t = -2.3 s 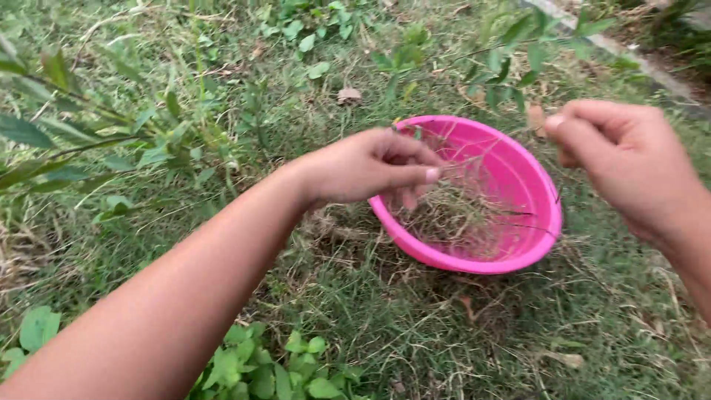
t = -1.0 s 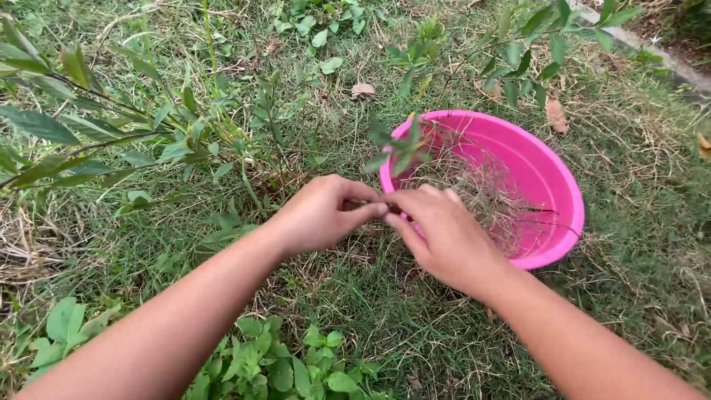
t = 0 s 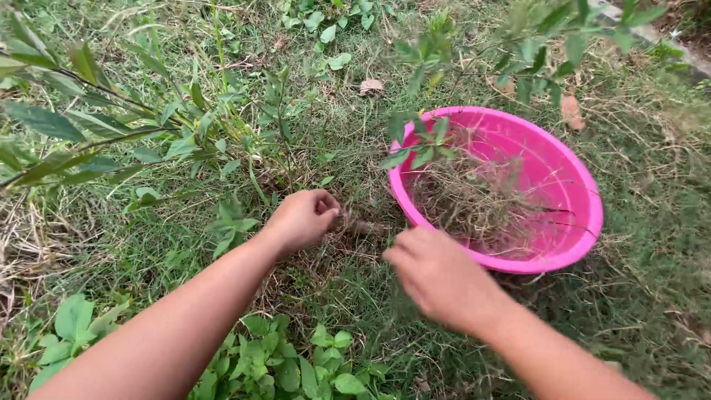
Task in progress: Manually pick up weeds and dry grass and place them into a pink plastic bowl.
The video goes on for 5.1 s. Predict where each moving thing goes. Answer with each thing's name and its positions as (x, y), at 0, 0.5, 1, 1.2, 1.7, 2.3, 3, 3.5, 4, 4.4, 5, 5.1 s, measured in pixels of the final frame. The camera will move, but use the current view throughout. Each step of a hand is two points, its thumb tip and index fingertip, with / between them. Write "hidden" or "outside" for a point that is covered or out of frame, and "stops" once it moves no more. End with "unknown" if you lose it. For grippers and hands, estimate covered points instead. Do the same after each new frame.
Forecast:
small tuft of dry grass: (348, 220) (326, 201) (341, 239) (351, 265) (353, 225) (356, 200) (391, 188) hidden hidden hidden hidden hidden
left hand: (335, 214)/(334, 212) (315, 210)/(319, 197) (330, 246)/(335, 228) (340, 269)/(347, 260) (350, 225)/(352, 231) (355, 198)/(352, 209) (387, 198)/(384, 194) (347, 227)/(349, 224) (334, 288)/(338, 263) (340, 286)/(349, 274) (347, 180)/(348, 180) (346, 164)/(343, 165)
right hand: (402, 272)/(393, 253) (354, 234)/(342, 210) (354, 266)/(362, 261) (354, 284)/(362, 287) (460, 199)/(460, 208) (587, 126)/(577, 119) (453, 175)/(448, 176) (540, 194)/(579, 163) (360, 286)/(356, 275) (349, 285)/(358, 284) (554, 117)/(563, 121) (513, 120)/(519, 123)

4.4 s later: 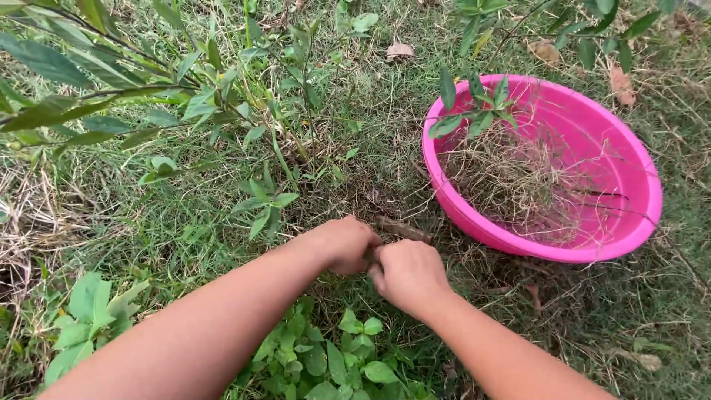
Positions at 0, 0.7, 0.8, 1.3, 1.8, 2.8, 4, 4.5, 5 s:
pink plastic bowl: (541, 169) (541, 169) (541, 169) (541, 169) (541, 169) (541, 169) (541, 169) (448, 153) outside
left hand: (364, 267)/(372, 255) (379, 155)/(380, 155) (380, 137)/(375, 138) (360, 184)/(349, 183) (298, 254)/(274, 232) (260, 281)/(232, 255) (178, 203)/(184, 206) (195, 218)/(190, 223) outside/(82, 141)
right hand: (375, 266)/(384, 265) (604, 93)/(614, 98) (560, 95)/(565, 100) (407, 115)/(405, 89) (372, 182)/(347, 164) (292, 235)/(292, 231) unknown

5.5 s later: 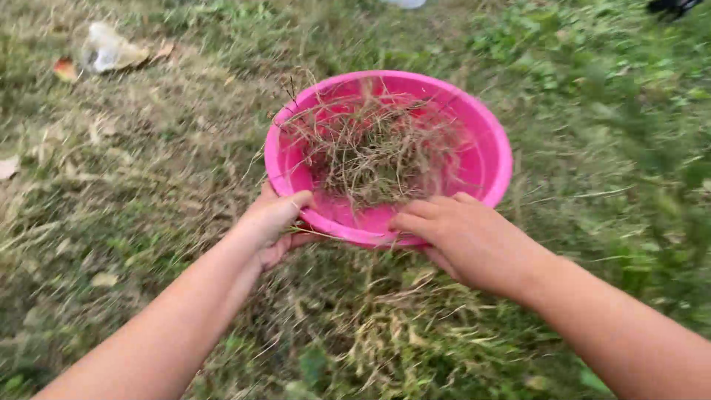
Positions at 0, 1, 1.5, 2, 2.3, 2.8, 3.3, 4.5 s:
pink plastic bowl: (388, 159) (373, 192) (339, 266) stops
left hand: (315, 198)/(300, 181) (297, 214)/(285, 181) (291, 206)/(270, 182) (460, 243)/(473, 203) (499, 278)/(501, 235) (481, 203)/(484, 208) (371, 154)/(332, 131) (504, 232)/(502, 225)
right hand: (428, 255)/(392, 219) (421, 191)/(417, 172) (503, 221)/(499, 211) (494, 297)/(498, 299) (548, 269)/(540, 277) (572, 169)/(563, 181) (446, 233)/(448, 218) (579, 173)/(565, 191)

